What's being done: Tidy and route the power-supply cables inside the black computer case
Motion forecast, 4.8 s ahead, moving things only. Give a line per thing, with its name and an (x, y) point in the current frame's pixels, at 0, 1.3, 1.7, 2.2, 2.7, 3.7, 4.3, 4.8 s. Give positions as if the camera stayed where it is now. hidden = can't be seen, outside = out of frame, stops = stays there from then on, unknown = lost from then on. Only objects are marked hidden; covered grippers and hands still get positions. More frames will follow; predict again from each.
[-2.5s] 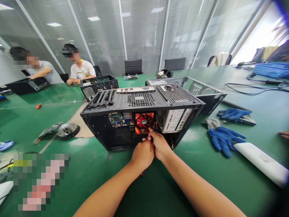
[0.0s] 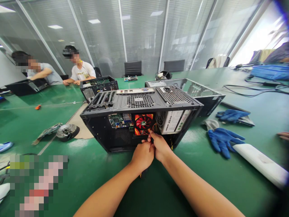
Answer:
multicolored power-supply cable bundle: (140, 175) (144, 171) (146, 172) (141, 174) (146, 171) (145, 171) (141, 173) (144, 171)

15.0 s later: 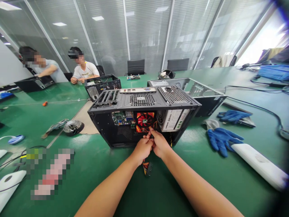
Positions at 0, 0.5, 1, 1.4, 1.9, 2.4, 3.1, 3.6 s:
multicolored power-supply cable bundle: (145, 166) (144, 166) (146, 166) (144, 165) (142, 160) (143, 161) (144, 162) (145, 157)

